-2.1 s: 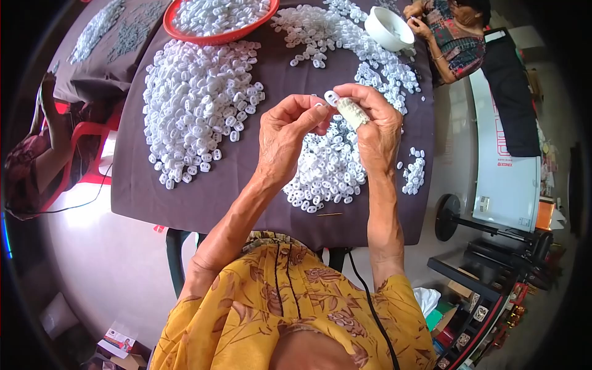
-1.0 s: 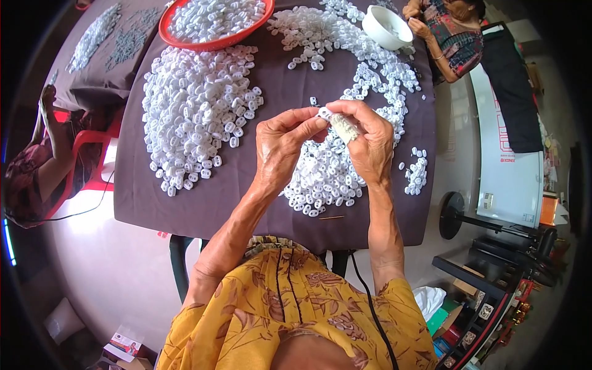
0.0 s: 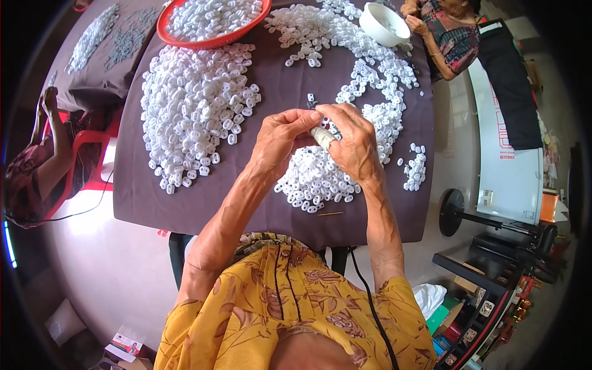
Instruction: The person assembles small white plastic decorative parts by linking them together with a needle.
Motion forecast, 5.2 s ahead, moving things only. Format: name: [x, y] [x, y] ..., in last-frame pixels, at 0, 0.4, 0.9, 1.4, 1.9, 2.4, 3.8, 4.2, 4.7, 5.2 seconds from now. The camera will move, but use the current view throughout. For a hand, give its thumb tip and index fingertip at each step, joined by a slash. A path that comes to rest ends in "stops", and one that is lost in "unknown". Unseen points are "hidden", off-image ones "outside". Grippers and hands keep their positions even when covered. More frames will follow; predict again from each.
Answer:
small white plastic insert: [311, 97] [311, 97] [311, 97] [311, 97] [311, 97] [311, 97] [307, 161] [296, 144] [296, 117] [324, 127]
left hand: [315, 112]/[320, 120] [315, 115]/[319, 125] [313, 122]/[316, 129] [316, 132]/[319, 137] [307, 154]/[312, 159] [220, 139]/[221, 137] [307, 166]/[307, 163] [291, 143]/[293, 145] [296, 118]/[296, 119] [326, 128]/[325, 126]
right hand: [329, 133]/[323, 109] [324, 132]/[326, 121] [328, 138]/[328, 132] [334, 145]/[328, 137] [323, 164]/[322, 159] [348, 134]/[344, 126] [316, 164]/[314, 158] [333, 110]/[323, 101] [322, 122]/[322, 115] [347, 133]/[337, 123]

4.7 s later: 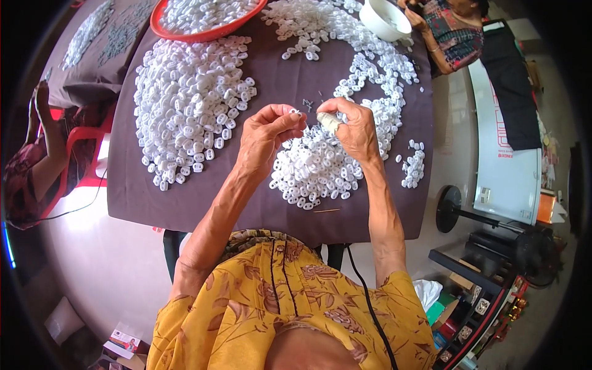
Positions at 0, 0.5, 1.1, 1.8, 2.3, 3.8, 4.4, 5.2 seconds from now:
small white plastic insert: [295, 113] [323, 123] [324, 124] [324, 128] [312, 118] [321, 112] [314, 117] [307, 113]
white oval plastic shell: hidden hidden hidden hidden hidden [350, 117] [330, 118] [327, 100]
small metal spring: hidden [332, 124] [331, 124] [325, 119] [321, 116] [333, 117] [327, 116] [316, 113]
left hand: [296, 114]/[295, 115] [326, 126]/[325, 124] [324, 128]/[326, 124] [325, 133]/[324, 128] [311, 121]/[312, 119] [322, 113]/[326, 113] [315, 121]/[319, 120] [311, 115]/[314, 115]
right hand: [322, 118]/[322, 111] [348, 131]/[338, 121] [344, 126]/[337, 111] [339, 128]/[331, 116] [348, 118]/[342, 99] [358, 126]/[351, 106] [342, 124]/[332, 110] [340, 112]/[328, 90]

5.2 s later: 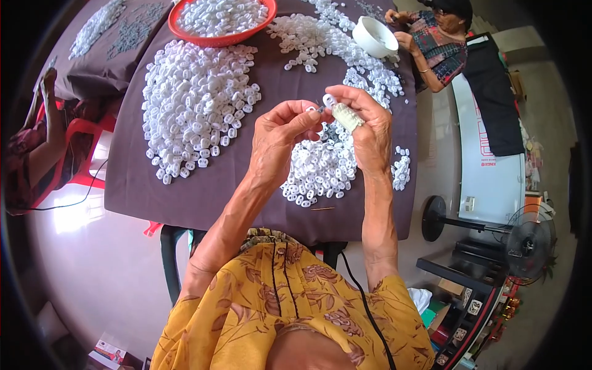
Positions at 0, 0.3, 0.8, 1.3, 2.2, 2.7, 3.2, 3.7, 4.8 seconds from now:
small white plastic insert: [312, 110] [304, 102] [302, 100] [306, 101] hidden hidden hidden [312, 111] [311, 107]
white oval plastic shell: [329, 100] [320, 94] [313, 93] [313, 96] [309, 100] [312, 104] [314, 108] [322, 103] [320, 101]
left hand: [316, 110]/[318, 112] [309, 104]/[311, 104] [307, 100]/[309, 102] [310, 104]/[311, 101] [299, 100]/[307, 107] [302, 102]/[307, 109] [314, 112]/[316, 113] stops
right hand: [340, 109]/[330, 91] [329, 102]/[324, 86] [324, 101]/[318, 86] [322, 104]/[318, 91] [315, 117]/[313, 93] [320, 123]/[316, 99] [327, 114]/[320, 103] [333, 111]/[327, 98] [332, 109]/[327, 95]

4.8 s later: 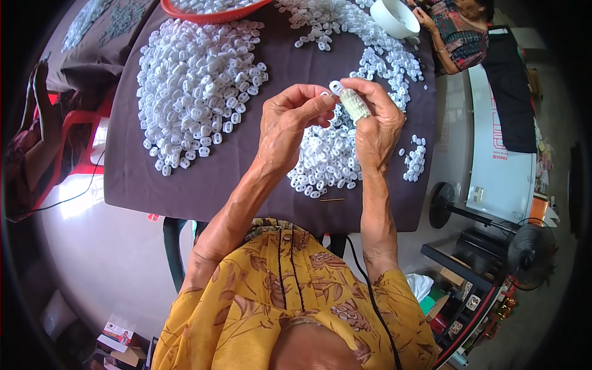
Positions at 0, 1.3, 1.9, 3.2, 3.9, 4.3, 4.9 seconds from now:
left hand: [329, 97]/[331, 98] [329, 96]/[333, 96] [324, 98]/[326, 95] [319, 93]/[324, 102] [323, 97]/[326, 106] [316, 96]/[327, 110] [316, 107]/[321, 114]
right hand: [349, 97]/[344, 81] [345, 100]/[340, 87] [339, 100]/[334, 88] [333, 114]/[327, 92] [341, 118]/[332, 97] [345, 124]/[333, 100] [341, 125]/[327, 103]

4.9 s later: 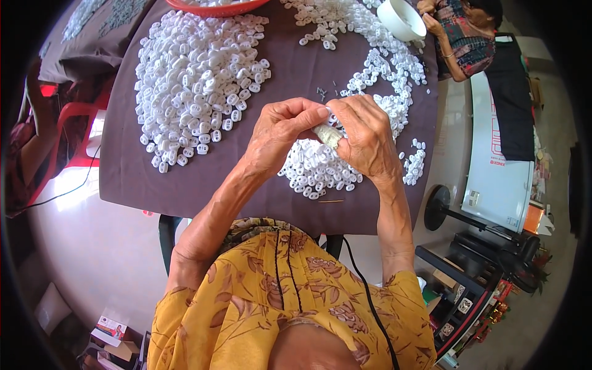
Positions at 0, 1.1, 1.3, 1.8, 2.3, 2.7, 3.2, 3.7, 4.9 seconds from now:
white oval plastic shell: hidden [275, 122] [221, 101] hidden hidden hidden hidden hidden hidden
left hand: [323, 110]/[327, 117] [270, 120]/[274, 121] [218, 103]/[219, 99] [267, 126]/[265, 128] [303, 155]/[303, 160] [301, 145]/[299, 137] [290, 139]/[292, 132] [293, 133]/[293, 130] [319, 117]/[318, 108]
right hand: [347, 129]/[334, 106] [334, 111]/[331, 103] [346, 86]/[341, 82] [313, 129]/[313, 129] [325, 167]/[318, 158] [338, 155]/[333, 147] [334, 162]/[326, 156] [334, 159]/[325, 152] [342, 136]/[333, 122]

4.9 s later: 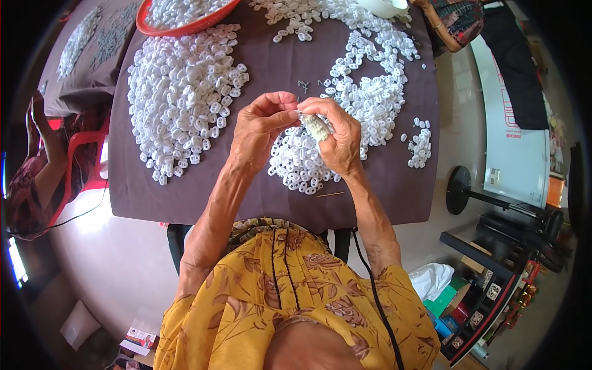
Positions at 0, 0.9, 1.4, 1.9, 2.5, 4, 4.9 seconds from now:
small white plastic insert: [299, 113] [302, 104] [303, 105] [303, 105] [293, 97] [282, 82] [282, 72]
small metal spring: hidden [315, 105] [312, 107] [310, 107] hidden [293, 81] [291, 68]
left hand: [294, 109]/[293, 101] [300, 107]/[299, 101] [299, 110]/[297, 105] [300, 111]/[299, 105] [293, 101]/[293, 96] [283, 82]/[284, 79] [286, 71]/[287, 69]
right hand: [322, 124]/[308, 111] [340, 116]/[324, 101] [338, 117]/[320, 102] [331, 117]/[317, 103] [319, 104]/[309, 94] [322, 83]/[309, 66] [312, 88]/[311, 73]

